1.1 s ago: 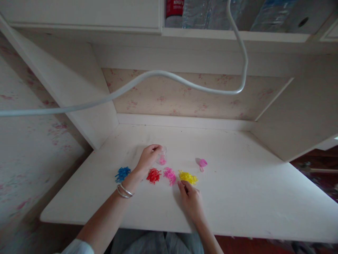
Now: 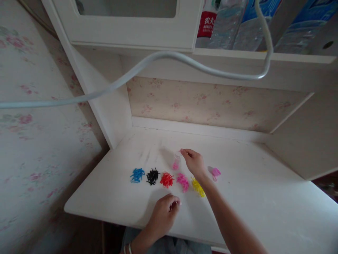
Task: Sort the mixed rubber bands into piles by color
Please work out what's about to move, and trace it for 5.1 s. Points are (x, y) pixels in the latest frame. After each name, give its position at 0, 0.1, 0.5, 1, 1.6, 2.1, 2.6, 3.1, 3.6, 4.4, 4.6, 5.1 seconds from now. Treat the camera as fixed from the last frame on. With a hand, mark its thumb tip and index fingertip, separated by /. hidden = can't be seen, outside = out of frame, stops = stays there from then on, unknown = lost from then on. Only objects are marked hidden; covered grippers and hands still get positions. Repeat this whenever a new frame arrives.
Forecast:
pink rubber band: hidden hidden hidden (182, 187) (179, 182) (178, 153) (178, 152) hidden hidden hidden hidden hidden
pink rubber band: hidden hidden hidden hidden hidden (188, 191) (189, 191) (190, 190) (186, 160) hidden hidden hidden
left hand: (178, 203)/(182, 206) (178, 203)/(181, 207) (176, 200)/(180, 204) (182, 194)/(183, 191) (179, 184)/(180, 185) (177, 154)/(176, 154) (176, 152)/(176, 153) (174, 180)/(176, 181) (173, 200)/(177, 202) (171, 199)/(175, 202) (175, 197)/(178, 196) (180, 190)/(181, 190)
right hand: (182, 150)/(180, 153) (181, 150)/(179, 153) (186, 154)/(184, 157) (192, 192)/(189, 193) (190, 195)/(188, 190) (192, 195)/(187, 192) (192, 195)/(188, 194) (194, 193)/(189, 193) (190, 162)/(188, 163) (188, 165)/(187, 168) (190, 183)/(188, 185) (188, 191)/(186, 187)

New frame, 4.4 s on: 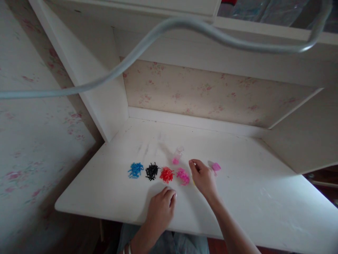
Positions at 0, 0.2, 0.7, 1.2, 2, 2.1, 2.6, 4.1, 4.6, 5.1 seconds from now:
pink rubber band: hidden hidden (183, 182) (180, 151) hidden hidden hidden hidden hidden hidden
left hand: (173, 196)/(176, 198) (176, 193)/(179, 192) (181, 186)/(182, 186) (179, 155)/(178, 154) (177, 163)/(177, 162) (178, 173)/(179, 173) (178, 191)/(181, 195) (177, 192)/(179, 194) (189, 190)/(188, 188) (189, 188)/(189, 188)
right hand: (191, 161)/(189, 163) (192, 179)/(189, 180) (190, 187)/(187, 182) (190, 186)/(187, 183) (192, 185)/(188, 184) (193, 185)/(188, 183) (197, 184)/(192, 182) (193, 172)/(190, 171) (197, 188)/(193, 186) (198, 189)/(193, 187)

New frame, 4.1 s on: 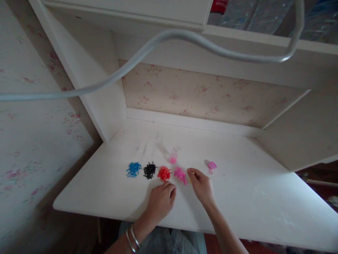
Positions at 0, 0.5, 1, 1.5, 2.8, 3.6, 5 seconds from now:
pink rubber band: hidden hidden (187, 184) (187, 183) (179, 147) hidden hidden
left hand: (174, 190)/(176, 192) (186, 188)/(185, 186) (186, 186)/(186, 186) (186, 185)/(186, 185) (177, 146)/(179, 148) (174, 184)/(175, 188) (172, 196)/(174, 200)
right hand: (189, 170)/(187, 170) (194, 185)/(190, 184) (195, 186)/(189, 185) (198, 187)/(193, 184) (188, 189)/(184, 185) (188, 185)/(187, 181) (191, 180)/(189, 174)

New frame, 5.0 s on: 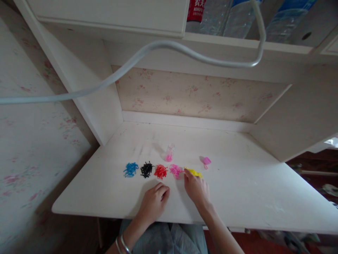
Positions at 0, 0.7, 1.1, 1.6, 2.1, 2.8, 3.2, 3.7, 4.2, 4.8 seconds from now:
pink rubber band: hidden (181, 172) (184, 154) (172, 143) (171, 146) hidden hidden hidden hidden hidden
left hand: (168, 191)/(170, 195) (167, 192)/(170, 195) (167, 191)/(170, 195) (167, 191)/(169, 195) (166, 191)/(169, 195) (167, 187)/(169, 191) (179, 181)/(176, 181) (176, 176)/(175, 177) (175, 176)/(179, 171) (173, 176)/(177, 174)
right hand: (186, 176)/(184, 170) (184, 170)/(183, 172) (185, 155)/(184, 157) (173, 143)/(173, 145) (172, 144)/(171, 145) (184, 173)/(182, 174) (186, 180)/(183, 181) stops

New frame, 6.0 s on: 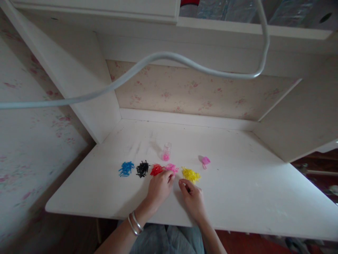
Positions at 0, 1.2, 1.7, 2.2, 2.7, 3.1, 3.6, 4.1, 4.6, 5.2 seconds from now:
pink rubber band: (174, 174) (173, 174) (175, 175) (174, 172) (167, 141) (169, 141) (168, 144) hidden hidden hidden
pink rubber band: hidden (175, 179) (176, 179) (177, 180) (177, 178) (177, 179) (177, 179) (177, 179) (174, 149) (168, 143)
left hand: (172, 176)/(174, 177) (173, 175)/(175, 176) (174, 176)/(176, 176) (173, 172)/(174, 173) (168, 141)/(166, 140) (169, 141)/(168, 140) (169, 144)/(168, 141) (166, 164)/(166, 163) (165, 195)/(169, 196) (162, 193)/(166, 195)
right hand: (181, 183)/(178, 182) (178, 183)/(176, 179) (178, 182)/(176, 177) (181, 181)/(178, 180) (181, 182)/(177, 181) (181, 181)/(178, 180) (181, 182)/(178, 181) (181, 182)/(177, 180) (178, 151)/(176, 148) (171, 144)/(171, 141)

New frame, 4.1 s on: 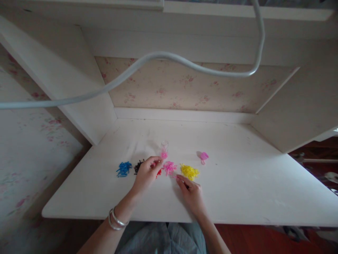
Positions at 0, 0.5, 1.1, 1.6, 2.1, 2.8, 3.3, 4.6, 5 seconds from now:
pink rubber band: (175, 176) (170, 147) (165, 141) hidden hidden hidden hidden hidden hidden
pink rubber band: hidden (172, 177) (172, 177) (172, 177) (172, 177) (162, 148) (163, 140) hidden hidden
pink rubber band: hidden (176, 182) (176, 182) (176, 182) (177, 181) (181, 184) (182, 184) (164, 142) hidden
left hand: (162, 162)/(163, 161) (162, 193)/(167, 194) (160, 191)/(164, 193) (160, 187)/(164, 187) (170, 179)/(171, 178) (161, 151)/(162, 151) (161, 141)/(162, 141) (158, 191)/(163, 193) (158, 187)/(161, 187)
right hand: (179, 179)/(175, 177) (174, 148)/(173, 145) (167, 142)/(167, 139) (177, 177)/(177, 174) (180, 187)/(177, 184) (183, 187)/(180, 187) (184, 188)/(181, 187) (166, 140)/(165, 142) (174, 162)/(173, 163)

